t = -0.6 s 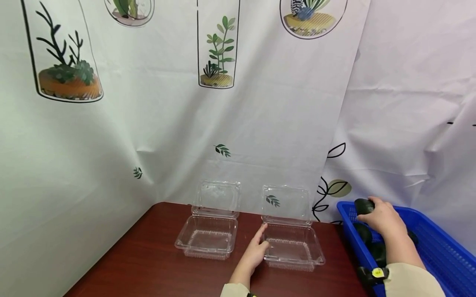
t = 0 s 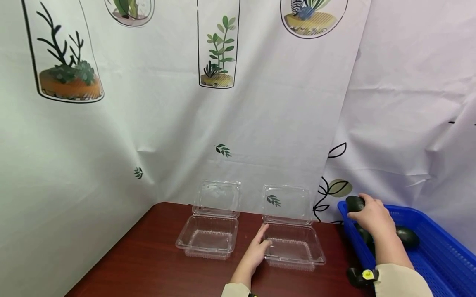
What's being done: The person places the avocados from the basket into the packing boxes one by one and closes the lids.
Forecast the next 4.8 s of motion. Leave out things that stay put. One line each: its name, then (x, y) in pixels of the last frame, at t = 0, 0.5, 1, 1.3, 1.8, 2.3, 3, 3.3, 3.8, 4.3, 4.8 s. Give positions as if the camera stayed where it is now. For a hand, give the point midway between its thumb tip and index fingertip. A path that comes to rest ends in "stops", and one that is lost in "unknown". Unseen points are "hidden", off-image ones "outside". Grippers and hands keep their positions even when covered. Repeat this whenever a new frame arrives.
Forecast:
dark green avocado: (356, 204) (345, 206) (341, 205) (339, 205) (335, 205) (331, 205) (326, 205) (323, 205) (320, 206) (317, 206) (315, 206)
right hand: (355, 206) (345, 208) (342, 207) (339, 207) (334, 207) (330, 207) (326, 207) (323, 207) (320, 207) (317, 208) (314, 208)

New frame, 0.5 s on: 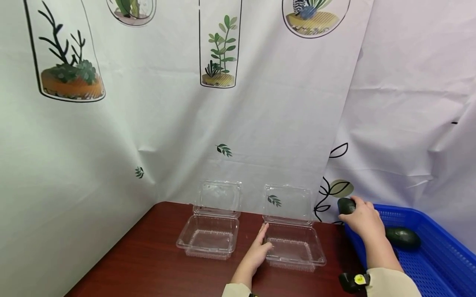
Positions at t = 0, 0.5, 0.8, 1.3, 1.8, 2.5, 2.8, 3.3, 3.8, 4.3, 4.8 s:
dark green avocado: (347, 206) (343, 206) (341, 205) (336, 205) (332, 205) (327, 206) (324, 205) (321, 206) (319, 206) (316, 207) (314, 206)
right hand: (347, 209) (343, 208) (341, 208) (336, 208) (331, 207) (327, 208) (324, 208) (321, 207) (318, 208) (315, 209) (313, 209)

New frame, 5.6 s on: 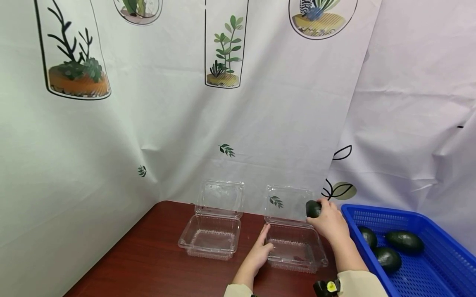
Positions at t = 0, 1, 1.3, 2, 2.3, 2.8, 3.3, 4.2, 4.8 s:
dark green avocado: (313, 210) (310, 211) (309, 212) (307, 218) (307, 218) (305, 221) (303, 222) (301, 226) (300, 231)
right hand: (312, 212) (309, 215) (308, 215) (307, 222) (306, 224) (305, 225) (303, 227) (301, 231) (300, 235)

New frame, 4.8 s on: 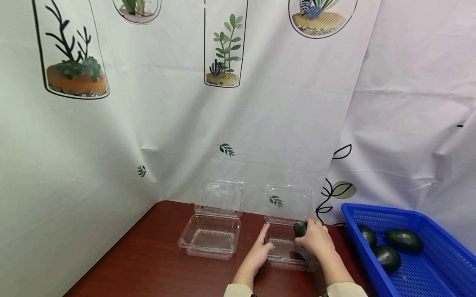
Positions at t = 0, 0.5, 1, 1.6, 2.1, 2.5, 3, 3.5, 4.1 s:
dark green avocado: (300, 230) (299, 233) (298, 235) (298, 237) (297, 239) (297, 239) stops
right hand: (300, 234) (299, 237) (298, 241) (297, 243) (296, 244) (296, 245) stops

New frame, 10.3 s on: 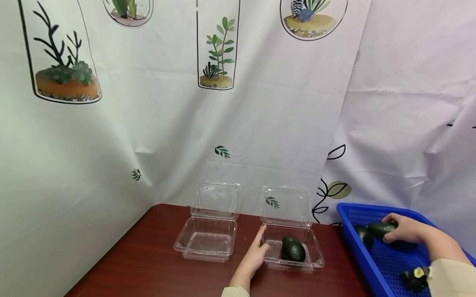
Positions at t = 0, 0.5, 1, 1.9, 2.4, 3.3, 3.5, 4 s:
dark green avocado: hidden (382, 226) (383, 223) (366, 217) (355, 214) (347, 211) (345, 210) (337, 209)

